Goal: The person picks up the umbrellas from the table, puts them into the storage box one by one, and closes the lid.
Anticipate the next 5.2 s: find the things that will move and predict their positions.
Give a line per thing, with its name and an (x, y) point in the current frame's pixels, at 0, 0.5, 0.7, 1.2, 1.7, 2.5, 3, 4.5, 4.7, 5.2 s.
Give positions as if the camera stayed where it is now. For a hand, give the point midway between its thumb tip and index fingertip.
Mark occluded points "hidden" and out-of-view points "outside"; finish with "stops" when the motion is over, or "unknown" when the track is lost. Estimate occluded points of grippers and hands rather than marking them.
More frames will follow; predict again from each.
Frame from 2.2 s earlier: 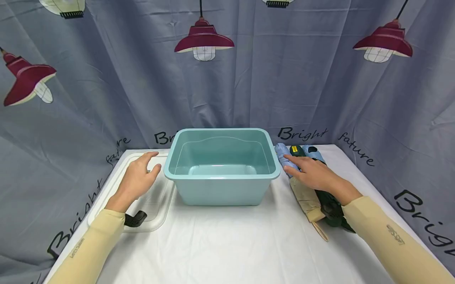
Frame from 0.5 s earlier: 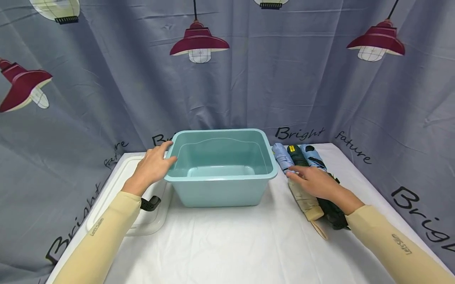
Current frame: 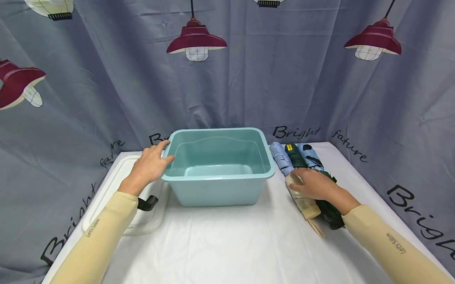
beige folded umbrella: (302, 197) (302, 197) (302, 197) (298, 198) (295, 197) (294, 195) (292, 181) (239, 134) (225, 139) (203, 150)
right hand: (296, 179) (294, 187) (295, 187) (290, 184) (291, 181) (289, 179) (288, 162) (238, 120) (224, 124) (200, 144)

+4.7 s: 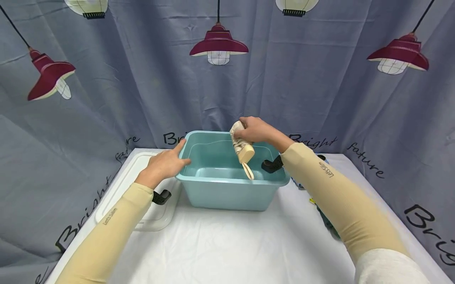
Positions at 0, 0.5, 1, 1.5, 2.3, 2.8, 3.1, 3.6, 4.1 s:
beige folded umbrella: (242, 143) (218, 152) (203, 164) (199, 167) stops
right hand: (242, 127) (216, 146) (203, 160) (199, 165) (199, 173) (199, 162) (201, 159) (218, 157) (251, 155)

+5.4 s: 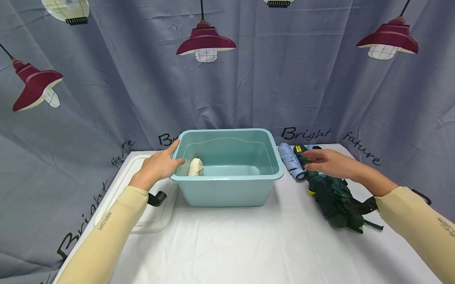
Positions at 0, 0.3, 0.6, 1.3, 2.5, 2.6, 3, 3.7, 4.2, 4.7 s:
dark green folded umbrella: (326, 201) (326, 201) (326, 201) (326, 201) (321, 204) (321, 204) (319, 205) (316, 194) (315, 186) (314, 176)
right hand: (308, 161) (317, 168) (324, 174) (323, 181) (318, 187) (318, 186) (319, 185) (316, 175) (314, 166) (311, 155)

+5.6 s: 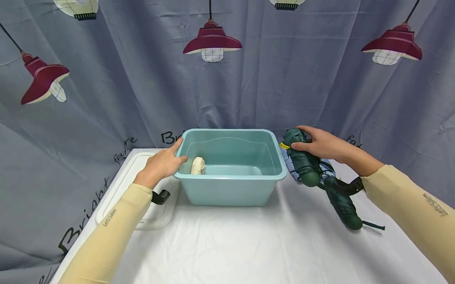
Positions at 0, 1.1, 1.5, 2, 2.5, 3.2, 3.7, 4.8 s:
dark green folded umbrella: (302, 157) (260, 143) (245, 146) (233, 149) (223, 160) (215, 168) (213, 169) (211, 166)
right hand: (298, 136) (260, 124) (245, 130) (231, 135) (222, 152) (216, 165) (214, 169) (210, 168)

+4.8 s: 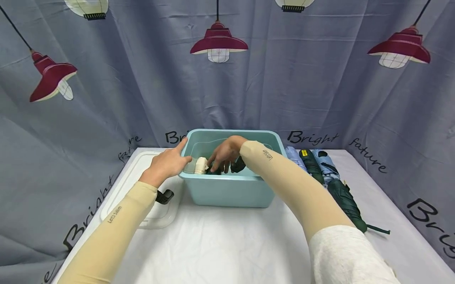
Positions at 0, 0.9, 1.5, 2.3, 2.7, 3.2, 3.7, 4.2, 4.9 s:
right hand: (214, 168) (224, 160) (242, 156) (286, 151) (306, 155) (324, 163) (334, 171) (340, 177) (342, 182)

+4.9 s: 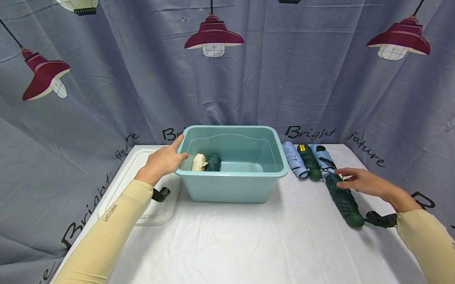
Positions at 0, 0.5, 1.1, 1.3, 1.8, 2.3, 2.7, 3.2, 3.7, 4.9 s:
dark green folded umbrella: (344, 200) (344, 200) (343, 201) (343, 201) (342, 201) (340, 196) (335, 190) (329, 180) (320, 167) (283, 143)
right hand: (341, 178) (340, 183) (339, 185) (338, 185) (339, 184) (337, 180) (332, 173) (328, 162) (320, 149) (282, 126)

